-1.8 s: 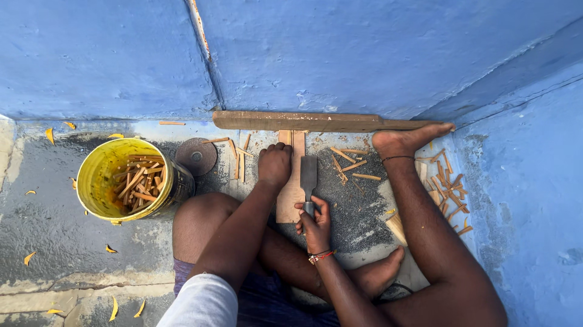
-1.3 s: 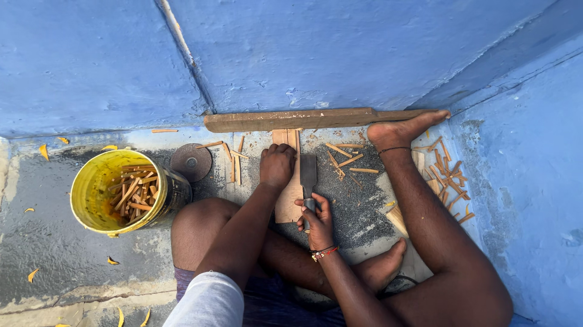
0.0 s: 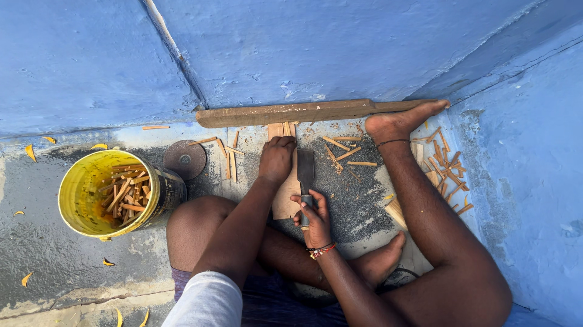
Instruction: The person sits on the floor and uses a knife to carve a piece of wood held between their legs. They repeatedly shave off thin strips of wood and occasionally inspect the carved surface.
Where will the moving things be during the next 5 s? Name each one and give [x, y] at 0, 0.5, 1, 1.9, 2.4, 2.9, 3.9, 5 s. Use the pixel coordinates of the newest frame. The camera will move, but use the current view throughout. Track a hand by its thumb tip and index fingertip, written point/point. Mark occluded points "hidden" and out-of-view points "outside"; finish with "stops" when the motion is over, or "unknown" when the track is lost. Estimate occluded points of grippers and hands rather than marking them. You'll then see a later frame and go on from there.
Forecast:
wide flat-bladed carving knife: [306, 180] [308, 179] [309, 176] [313, 172] [311, 176] [304, 175] [297, 149] [292, 155]
left hand: [287, 152]/[295, 145] [284, 151]/[292, 137] [297, 156]/[299, 131] [295, 148]/[300, 140] [290, 147]/[291, 140] [325, 176]/[317, 180] [319, 134]/[313, 143] [316, 138]/[311, 147]
right hand: [304, 203]/[308, 189] [307, 201]/[311, 189] [310, 197]/[314, 183] [311, 200]/[318, 180] [308, 204]/[317, 183] [309, 198]/[306, 188] [304, 166]/[300, 163] [299, 172]/[297, 167]

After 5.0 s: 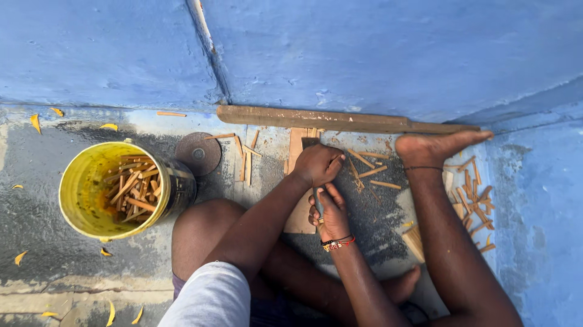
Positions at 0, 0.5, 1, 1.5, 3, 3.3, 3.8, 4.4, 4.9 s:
wide flat-bladed carving knife: [314, 171] [316, 160] [320, 159] [322, 156] [324, 166] [322, 166] [324, 169] [335, 169] [328, 164]
small bunch of thin wooden sticks: [312, 134] [312, 134] [312, 134] [312, 134] [312, 134] [312, 134] [307, 141] [308, 139] [300, 139]
left hand: [344, 158]/[336, 165] [347, 144]/[345, 147] [309, 176]/[313, 179] [316, 233]/[312, 228] [291, 186]/[292, 175] [299, 186]/[295, 172] [308, 179]/[310, 164] [309, 171]/[305, 147] [301, 163]/[306, 144]
right hand: [319, 190]/[317, 184] [322, 174]/[320, 171] [326, 172]/[325, 162] [321, 172]/[325, 160] [316, 194]/[326, 178] [314, 192]/[324, 178] [314, 189]/[325, 175] [319, 187]/[334, 176] [315, 187]/[327, 173]

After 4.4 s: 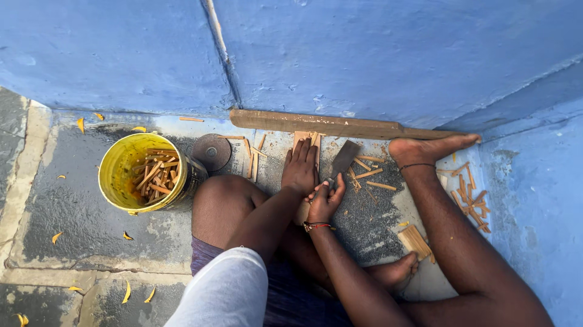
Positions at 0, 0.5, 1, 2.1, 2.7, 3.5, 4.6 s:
wide flat-bladed carving knife: [340, 165] [332, 161] [331, 162] [327, 171] [321, 183] [321, 166] [316, 165]
left hand: [315, 167]/[312, 146] [308, 158]/[312, 141] [302, 157]/[302, 155] [312, 160]/[317, 144] [341, 184]/[333, 185] [345, 160]/[335, 167] [339, 152]/[332, 160]
right hand: [325, 182]/[339, 173] [321, 182]/[333, 169] [321, 182]/[332, 170] [321, 190]/[329, 177] [324, 205]/[323, 194] [324, 185]/[321, 182] [318, 182]/[316, 176]

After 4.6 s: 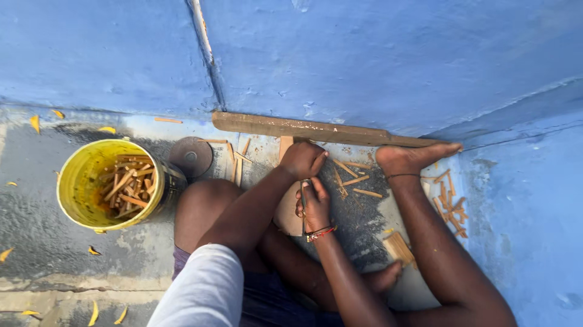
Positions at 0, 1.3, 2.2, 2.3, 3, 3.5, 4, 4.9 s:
wide flat-bladed carving knife: [303, 166] [306, 159] [314, 192] [314, 192] [314, 187] [309, 194] [303, 189] [305, 165]
left hand: [327, 154]/[319, 162] [331, 143]/[327, 151] [303, 160]/[304, 154] [304, 161]/[304, 157] [302, 162]/[301, 153] [321, 191]/[326, 186] [326, 192]/[316, 196] [331, 156]/[323, 164]
right hand: [304, 183]/[302, 177] [309, 174]/[308, 170] [307, 209]/[315, 197] [307, 208]/[315, 196] [309, 205]/[317, 192] [307, 209]/[309, 196] [301, 212]/[301, 207] [302, 184]/[302, 180]

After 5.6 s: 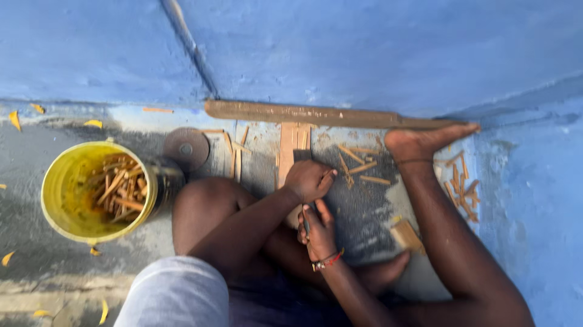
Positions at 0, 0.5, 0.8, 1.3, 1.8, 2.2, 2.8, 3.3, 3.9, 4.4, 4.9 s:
wide flat-bladed carving knife: [304, 180] [307, 159] [308, 176] [303, 197] [320, 199] [318, 198] [314, 201] [307, 193] [313, 173] [309, 191] [306, 178]
left hand: [335, 172]/[323, 186] [335, 153]/[329, 160] [339, 165]/[328, 173] [337, 199]/[329, 199] [303, 176]/[310, 167] [299, 171]/[300, 166] [316, 191]/[324, 184] [332, 193]/[327, 192] [340, 162]/[331, 168] [337, 186]/[325, 194] [333, 166]/[323, 176]
right hand: [304, 206]/[303, 203] [303, 183]/[303, 177] [303, 202]/[306, 190] [295, 229]/[301, 215] [306, 227]/[320, 209] [305, 227]/[319, 209] [303, 226]/[313, 208] [302, 218]/[302, 211] [312, 196]/[312, 185] [313, 216]/[310, 207] [311, 201]/[313, 189]

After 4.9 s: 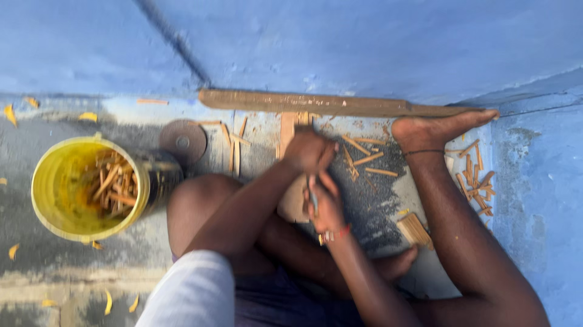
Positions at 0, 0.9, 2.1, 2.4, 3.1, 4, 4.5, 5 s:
wide flat-bladed carving knife: [308, 158] [307, 165] [315, 179] [318, 175] [316, 174] [314, 171] stops
small bunch of thin wooden sticks: [303, 119] [303, 119] [302, 120] [302, 121] [302, 121] [264, 136] stops
left hand: [337, 145]/[326, 156] [339, 155]/[330, 161] [297, 144]/[302, 128] [300, 150]/[307, 145] [303, 149]/[306, 144] [208, 140]/[213, 133] [237, 136]/[238, 132] [241, 141]/[239, 128]
right hand: [313, 182]/[315, 169] [311, 188]/[309, 185] [300, 205]/[315, 187] [305, 198]/[318, 183] [303, 198]/[318, 181] stops

